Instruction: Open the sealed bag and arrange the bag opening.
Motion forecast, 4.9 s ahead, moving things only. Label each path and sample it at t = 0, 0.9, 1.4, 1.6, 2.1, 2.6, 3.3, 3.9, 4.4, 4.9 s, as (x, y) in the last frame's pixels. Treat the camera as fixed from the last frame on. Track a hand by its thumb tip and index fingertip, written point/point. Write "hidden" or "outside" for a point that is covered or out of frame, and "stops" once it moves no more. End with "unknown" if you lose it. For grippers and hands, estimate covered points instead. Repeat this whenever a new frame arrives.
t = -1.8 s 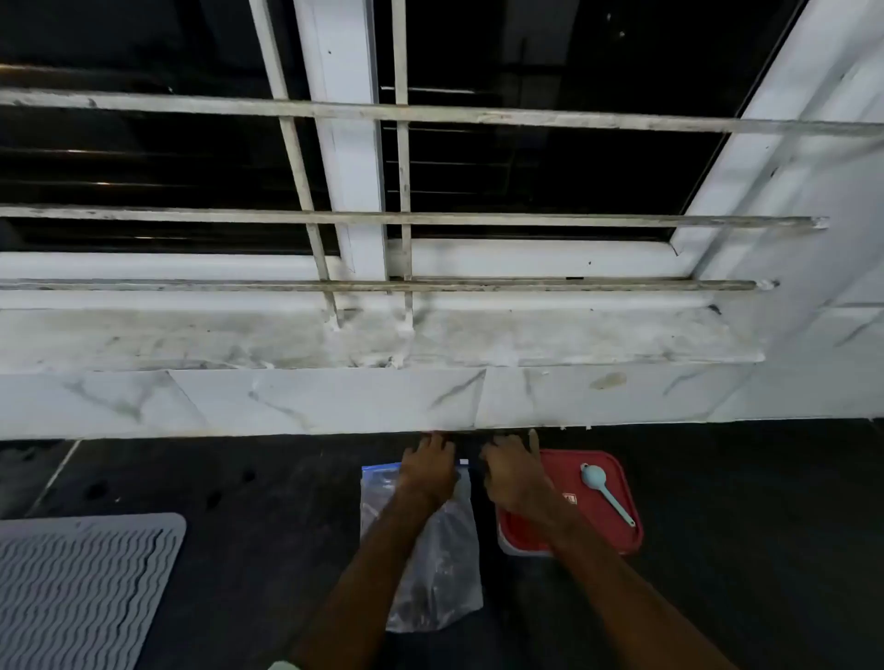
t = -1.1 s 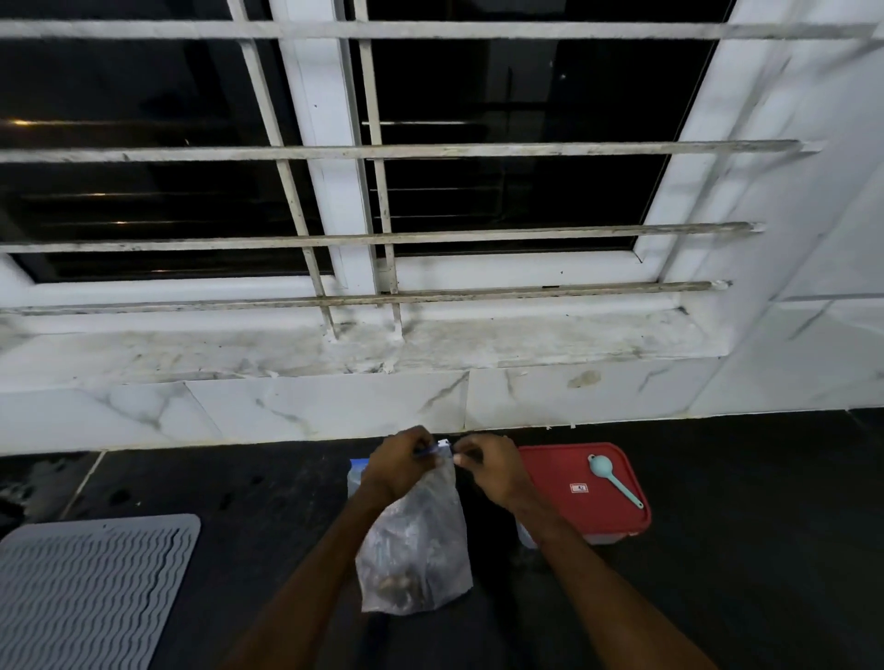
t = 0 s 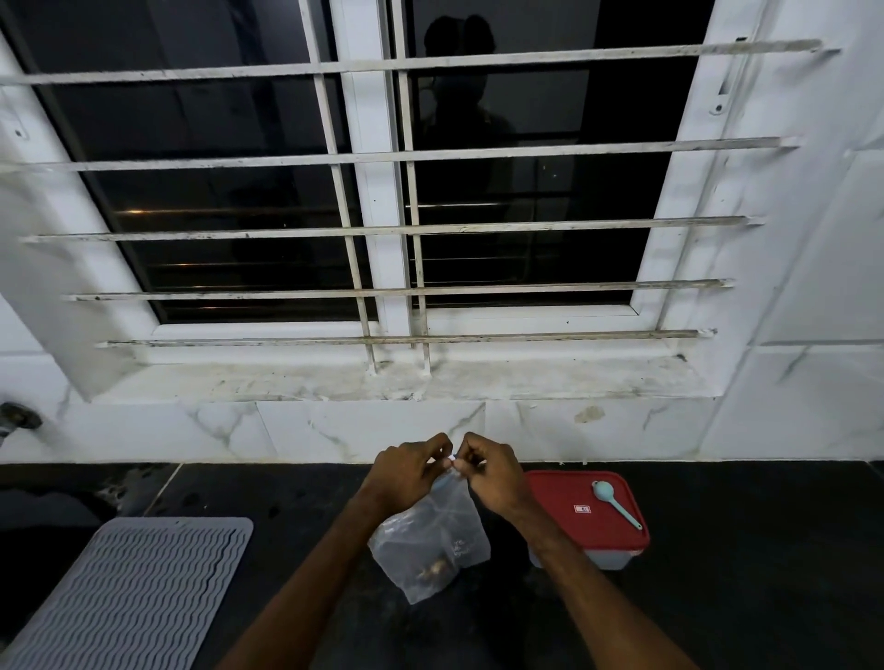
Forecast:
clear zip bag with blue seal: (430, 532) (430, 533) (440, 522) (444, 525) (460, 527) (456, 536) (451, 544) (449, 546) (465, 535) (456, 554)
left hand: (451, 455)/(444, 455) (447, 461)/(443, 461) (432, 466)/(422, 467) (426, 471)/(418, 471) (407, 499)/(398, 499) (446, 505)/(445, 514) (459, 507)/(459, 517) (455, 519)/(452, 524) (434, 523)/(447, 526) (427, 492)/(435, 499)
right hand: (453, 463)/(461, 465) (472, 461)/(468, 464) (478, 443)/(464, 452) (473, 459)/(469, 458) (493, 461)/(494, 462) (473, 475)/(473, 466) (462, 501)/(459, 507) (449, 507)/(449, 509) (490, 504)/(483, 493) (429, 541)/(435, 489)

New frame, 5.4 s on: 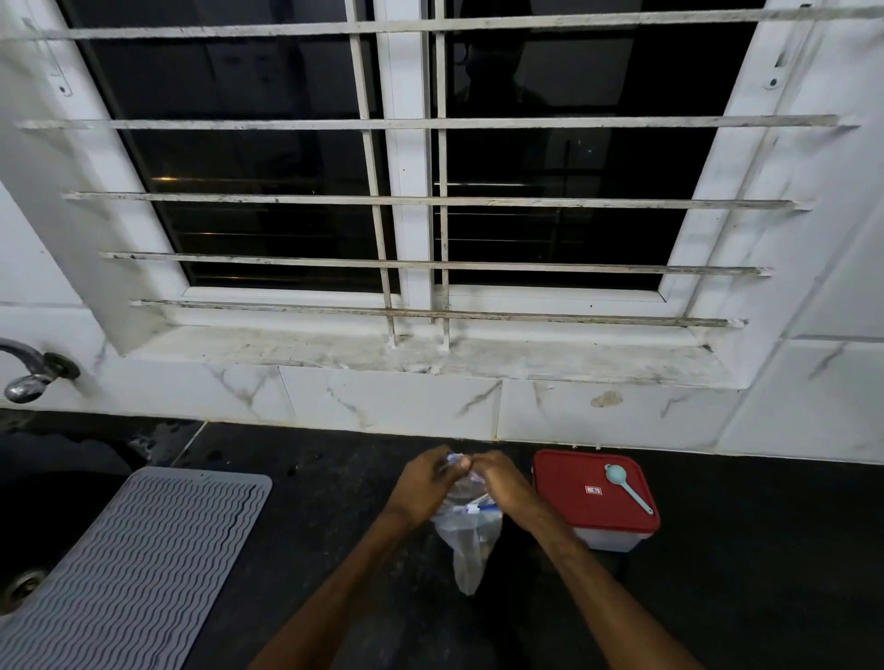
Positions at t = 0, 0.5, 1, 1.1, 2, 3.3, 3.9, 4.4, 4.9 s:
clear zip bag with blue seal: (468, 522) (447, 490) (461, 495) (458, 502) (454, 477) (444, 481) (433, 477) (442, 479) (432, 478)
left hand: (468, 463)/(462, 476) (419, 451)/(452, 470) (466, 475)/(453, 446) (456, 474)/(445, 468) (449, 453)/(448, 459) (419, 458)/(446, 464) (408, 471)/(415, 459) (435, 463)/(425, 465) (417, 467)/(414, 446)
right hand: (463, 463)/(453, 473) (467, 484)/(464, 481) (470, 462)/(459, 459) (472, 457)/(465, 451) (482, 453)/(473, 447) (479, 459)/(474, 464) (437, 470)/(448, 471) (446, 471)/(454, 467) (425, 482)/(440, 472)

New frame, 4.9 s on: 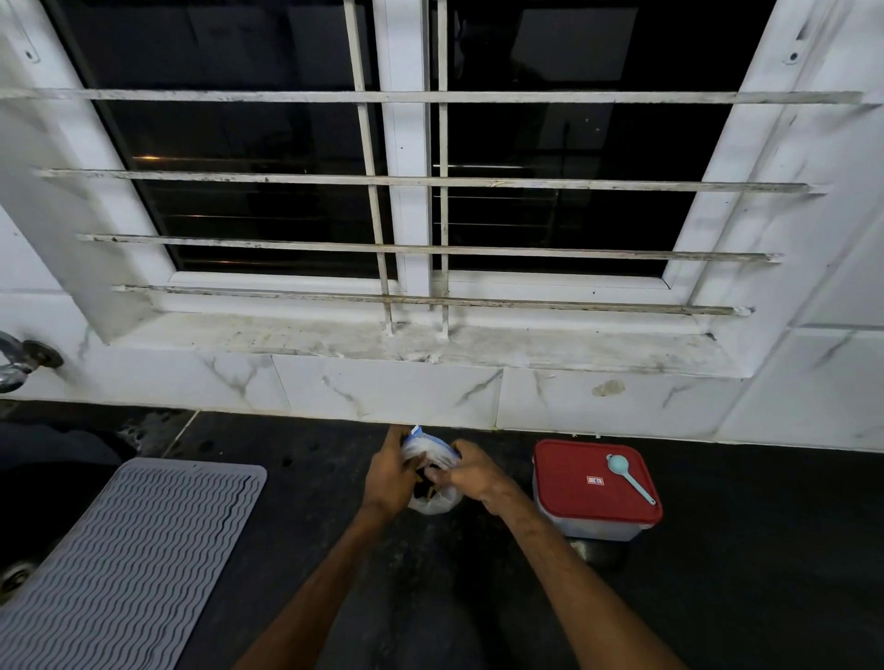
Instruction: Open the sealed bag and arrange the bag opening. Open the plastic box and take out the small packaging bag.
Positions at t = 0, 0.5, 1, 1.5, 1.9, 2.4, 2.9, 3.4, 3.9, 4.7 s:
clear zip bag with blue seal: (431, 470) (426, 466) (411, 485) (409, 473) (414, 508) (411, 495) (415, 505) (407, 506) stops
red box lid: (597, 481) (597, 481) (597, 481) (597, 481) (597, 481) (597, 481) (597, 481) (597, 481) (586, 479) (580, 499)
clear plastic box: (594, 518) (594, 518) (594, 518) (594, 518) (594, 518) (594, 518) (594, 518) (594, 518) (581, 516) (573, 538)
light blue plastic spoon: (628, 477) (628, 477) (628, 477) (628, 477) (628, 477) (628, 477) (628, 477) (628, 477) (602, 481) hidden
left hand: (417, 459)/(413, 438) (404, 458)/(404, 448) (399, 490)/(392, 480) (388, 468)/(384, 473) (405, 494)/(382, 493) (399, 482)/(381, 474) (401, 515)/(388, 502) (466, 453)/(453, 435) (559, 490)/(535, 482) (518, 512)/(518, 504)
right hand: (425, 474)/(440, 464) (430, 476)/(448, 470) (415, 498)/(435, 499) (420, 473)/(433, 482) (419, 503)/(434, 503) (429, 504)/(436, 496) (427, 526)/(437, 524) (508, 446)/(513, 451) (607, 485)/(603, 462) (649, 516)/(654, 491)

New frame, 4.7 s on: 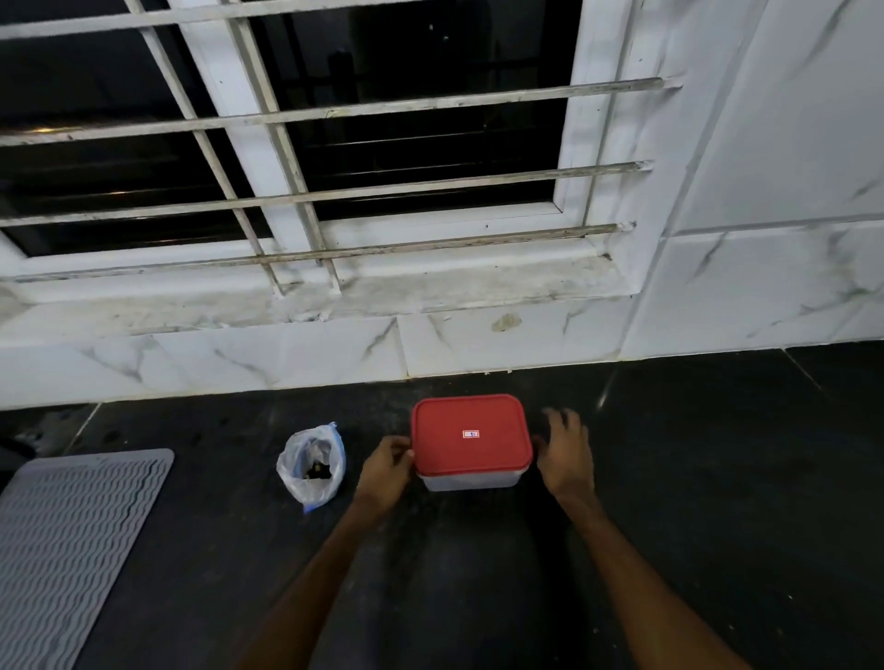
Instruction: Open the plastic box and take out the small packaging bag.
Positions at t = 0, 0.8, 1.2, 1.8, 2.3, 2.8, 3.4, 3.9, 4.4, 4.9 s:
red box lid: (471, 434) (468, 438) (462, 443) (507, 378) (563, 502) (530, 563) (488, 587) stops
clear plastic box: (471, 471) (470, 470) (454, 468) (452, 454) (457, 455) (444, 457) (416, 472) stops
small clear packaging bag: hidden hidden hidden hidden hidden hidden (418, 450) (421, 463) (427, 452) (399, 421)
left hand: (410, 455)/(411, 448) (431, 472)/(416, 429) (433, 495)/(420, 450) (409, 513)/(395, 445) (423, 439)/(421, 393) (456, 486)/(446, 444) (395, 459)/(404, 443) (374, 478)/(386, 460) (386, 467)/(392, 436) (414, 455)/(397, 430)
right hand: (539, 440)/(546, 416) (414, 482)/(437, 478) (411, 456)/(407, 415) (530, 319)/(525, 331) (590, 430)/(585, 455) (599, 524)/(596, 534) (454, 453)/(443, 448) (444, 491)/(436, 485) (444, 457)/(443, 458) (403, 412)/(398, 420)

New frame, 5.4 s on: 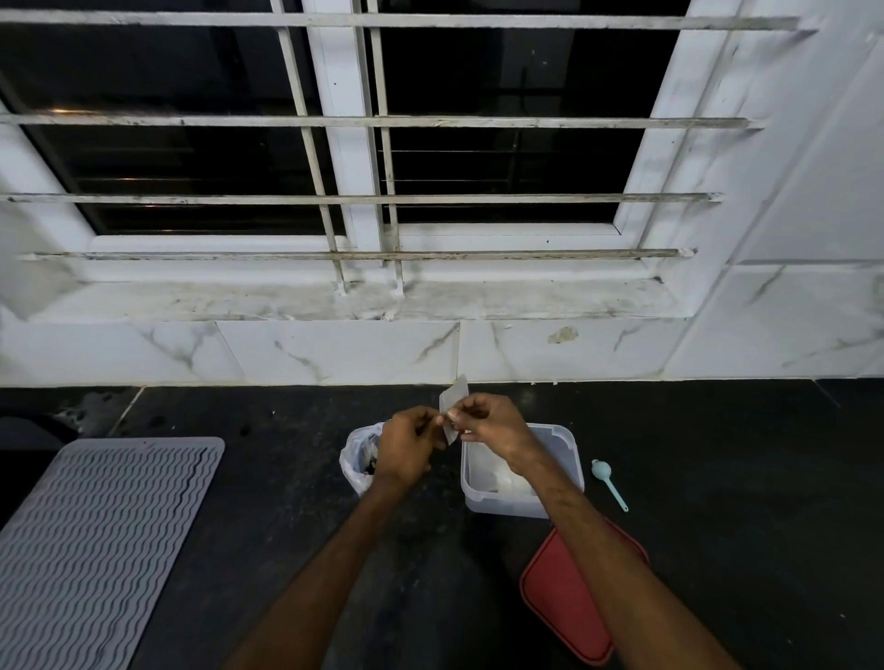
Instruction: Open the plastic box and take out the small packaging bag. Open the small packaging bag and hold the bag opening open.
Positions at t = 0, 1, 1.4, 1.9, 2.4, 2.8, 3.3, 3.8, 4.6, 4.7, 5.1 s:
small clear packaging bag: (453, 407) (443, 410) (450, 422) (452, 421) (440, 425) (433, 428) (446, 495) (463, 533) (469, 522) (474, 522) (484, 521)
left hand: (438, 418)/(444, 424) (428, 408)/(417, 416) (437, 415)/(432, 418) (449, 428)/(445, 422) (454, 431)/(443, 399) (451, 434)/(434, 408) (471, 493)/(458, 480) (501, 543)/(456, 502) (494, 531)/(462, 496) (496, 524)/(462, 499) (496, 518)/(467, 490)
right hand: (449, 414)/(450, 413) (460, 405)/(465, 398) (455, 419)/(463, 410) (446, 431)/(453, 426) (434, 434)/(448, 411) (429, 431)/(438, 416) (491, 406)/(484, 409) (600, 460)/(613, 456) (616, 498)/(619, 486) stops

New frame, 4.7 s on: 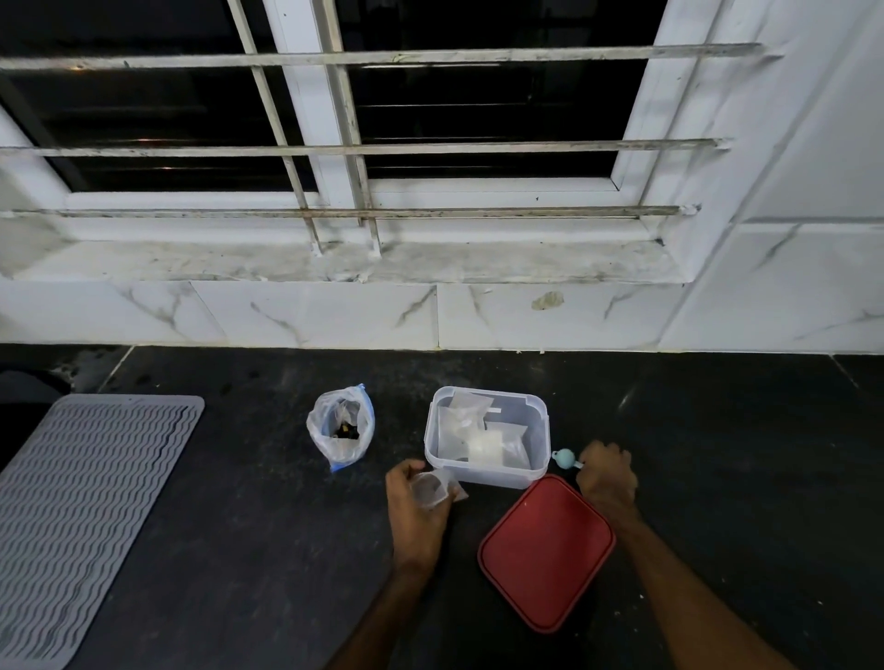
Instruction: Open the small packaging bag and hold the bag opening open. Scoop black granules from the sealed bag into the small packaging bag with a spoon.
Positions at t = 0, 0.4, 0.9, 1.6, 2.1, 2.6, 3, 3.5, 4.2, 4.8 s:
clear zip bag with blue seal: (341, 426) (341, 426) (341, 426) (341, 426) (341, 426) (351, 429) (352, 430) (359, 431) (362, 438) (346, 431)
light blue plastic spoon: (576, 463) (580, 458) (581, 457) (574, 452) (591, 413) (358, 397) (342, 420) (347, 427) (354, 432) (357, 420)
left hand: (455, 490)/(422, 465) (457, 484)/(429, 456) (464, 499)/(430, 449) (430, 447)/(394, 419) (413, 419)/(386, 397) (344, 437)/(318, 462) (326, 435)/(316, 436) (335, 424)/(337, 426) (334, 426)/(330, 431) (320, 415)/(297, 398)
right hand: (589, 471)/(591, 459) (593, 471)/(597, 454) (589, 470)/(600, 454) (582, 458)/(590, 445) (591, 418)/(594, 406) (378, 403)/(375, 403) (353, 432)/(365, 424) (363, 422)/(370, 427) (360, 441)/(362, 449) (370, 419)/(371, 434)

